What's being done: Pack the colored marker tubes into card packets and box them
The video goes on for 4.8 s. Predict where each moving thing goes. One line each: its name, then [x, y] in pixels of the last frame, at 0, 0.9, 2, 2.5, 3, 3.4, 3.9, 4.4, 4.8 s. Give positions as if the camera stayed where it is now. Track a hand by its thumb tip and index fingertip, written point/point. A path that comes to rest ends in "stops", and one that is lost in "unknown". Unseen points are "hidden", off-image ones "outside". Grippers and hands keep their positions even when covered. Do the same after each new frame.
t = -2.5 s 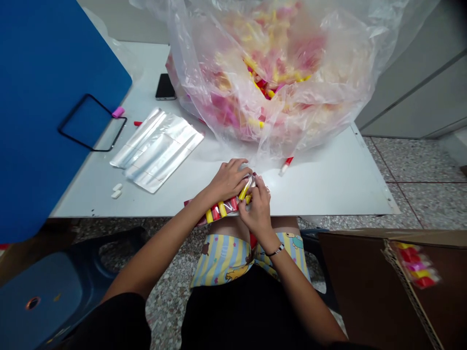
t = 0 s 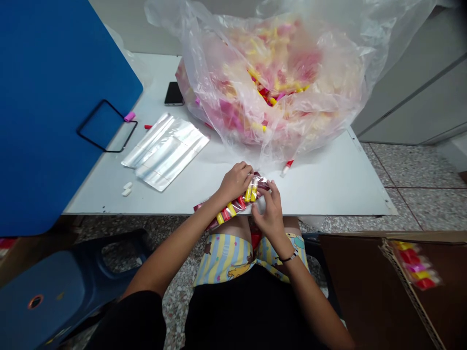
maroon card packet with yellow and red marker tubes: [235, 204] [237, 202] [245, 202] [249, 203] [257, 205] [255, 207] [256, 209] [260, 212] [260, 210]
left hand: [251, 175]/[254, 176] [250, 172]/[250, 174] [253, 170]/[248, 169] [255, 170]/[249, 168] [250, 173]/[247, 173] [246, 177]/[242, 173] [246, 179]/[243, 179] [257, 182]/[248, 174] [263, 179]/[258, 178]
right hand: [256, 203]/[255, 191] [259, 200]/[255, 198] [263, 193]/[268, 192] [263, 191]/[269, 184] [271, 187]/[274, 188] [261, 195]/[267, 186] [266, 192]/[272, 186] [273, 181]/[269, 185] [270, 178]/[269, 179]

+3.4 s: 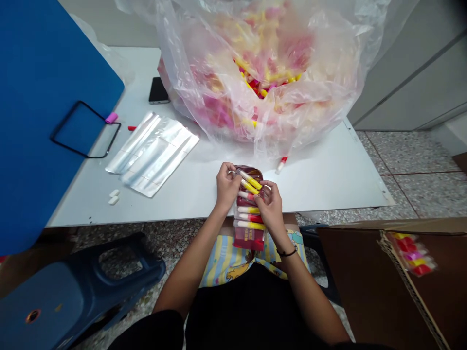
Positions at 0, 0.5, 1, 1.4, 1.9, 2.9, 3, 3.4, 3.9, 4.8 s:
maroon card packet with yellow and red marker tubes: [250, 208] [250, 210] [255, 213] [255, 211] [257, 211] [258, 205] [258, 206] [251, 199] [249, 197] [247, 197]
left hand: [239, 177]/[234, 173] [239, 179]/[236, 180] [250, 182]/[240, 173] [256, 179]/[251, 178] [260, 183]/[253, 184] [261, 185]/[258, 188] [259, 183]/[257, 188] [268, 175]/[268, 177] [265, 182]/[269, 183] [258, 207]/[256, 205]
right hand: [255, 195]/[261, 185] [260, 192]/[267, 185] [267, 180]/[263, 184] [263, 177]/[263, 178] [273, 167]/[269, 180] [282, 166]/[270, 171] [283, 164]/[271, 168] [281, 161]/[275, 160] [284, 168]/[280, 170] [285, 198]/[277, 188]

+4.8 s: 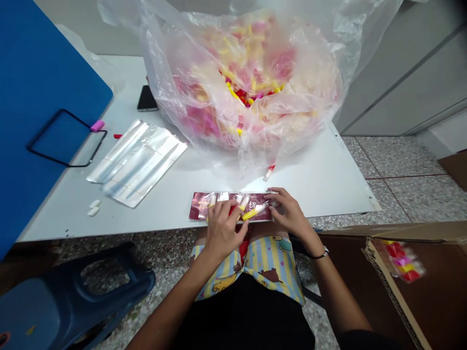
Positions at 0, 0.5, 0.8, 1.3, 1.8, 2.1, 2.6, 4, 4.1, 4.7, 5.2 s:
maroon card packet with yellow and red marker tubes: [233, 206] [231, 207] [230, 207] [231, 203] [230, 203] [230, 204] [232, 207] [248, 212] [248, 212] [257, 218] [249, 222]
left hand: [244, 217]/[242, 215] [241, 220]/[244, 219] [240, 215]/[245, 215] [237, 216]/[253, 207] [247, 216]/[260, 197] [237, 216]/[258, 197] [249, 213]/[255, 191] [253, 192]/[249, 183] [253, 191]/[248, 182] [252, 182]/[254, 188] [250, 183]/[250, 185]
right hand: [272, 207]/[264, 197] [264, 198]/[258, 197] [263, 200]/[262, 197] [263, 203]/[253, 198] [261, 208]/[254, 199] [265, 208]/[258, 199] [257, 208]/[255, 193] [264, 204]/[275, 187] [264, 203]/[275, 186] [270, 197]/[269, 196] [261, 201]/[258, 198]

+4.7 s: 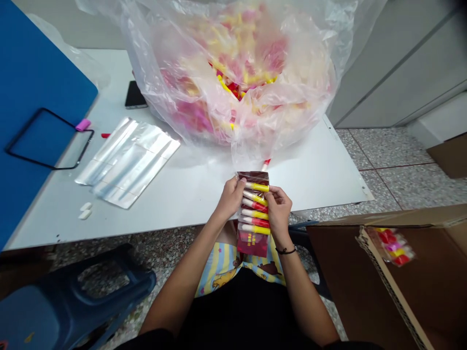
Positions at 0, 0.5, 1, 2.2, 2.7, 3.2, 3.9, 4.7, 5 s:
maroon card packet with yellow and red marker tubes: [253, 213] [246, 218] [250, 219] [260, 215] [255, 195] [255, 195] [261, 195] [260, 202] [262, 204]
left hand: [247, 178]/[249, 183] [245, 178]/[246, 181] [249, 183]/[249, 182] [255, 184]/[253, 189] [252, 182]/[252, 188] [250, 192]/[253, 189] [250, 192]/[253, 193] [255, 193]/[259, 193] [255, 192]/[257, 198]
right hand: [266, 192]/[265, 191] [257, 196]/[254, 193] [261, 195]/[255, 191] [264, 180]/[260, 186] [269, 174]/[264, 177] [261, 199]/[259, 189] [266, 196]/[264, 190] [267, 194]/[267, 199] [269, 193]/[272, 202]

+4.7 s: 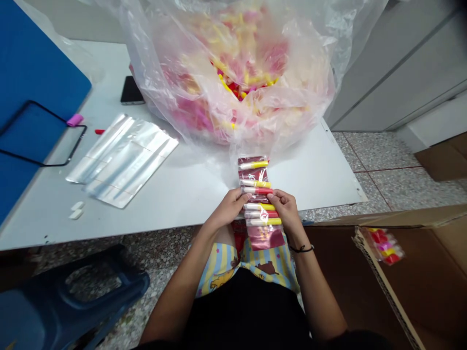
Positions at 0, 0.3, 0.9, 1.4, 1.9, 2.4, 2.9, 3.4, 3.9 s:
maroon card packet with yellow and red marker tubes: [260, 202] [261, 205] [261, 209] [259, 210] [263, 188] [259, 198] [259, 204] stops
left hand: [255, 194]/[259, 194] [256, 192]/[257, 198] [257, 193]/[258, 199] [255, 193]/[254, 202] [261, 204]/[261, 203] [257, 213]/[255, 221] [256, 217]/[256, 224] [253, 222]/[253, 228] [254, 214]/[257, 196]
right hand: [267, 195]/[267, 200] [269, 194]/[272, 202] [267, 195]/[265, 197] [268, 197]/[266, 199] [271, 175]/[267, 175] [268, 212]/[258, 218] [265, 225]/[259, 225] [263, 229]/[258, 235] [265, 224]/[270, 219]

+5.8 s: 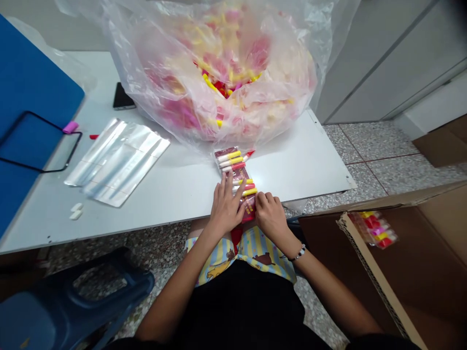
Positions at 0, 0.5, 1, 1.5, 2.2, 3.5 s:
maroon card packet with yellow and red marker tubes: [238, 183] [235, 180] [234, 186] [236, 187] [233, 195] [272, 168]
left hand: [245, 203]/[247, 181] [252, 213]/[247, 190] [240, 217]/[247, 200] [237, 214]/[246, 209] [223, 207]/[229, 207] [219, 186]/[218, 160]
right hand: [257, 207]/[254, 202] [253, 197]/[251, 195] [252, 190]/[248, 187] [261, 195]/[252, 186] [253, 202]/[244, 197] [285, 131]/[293, 130]

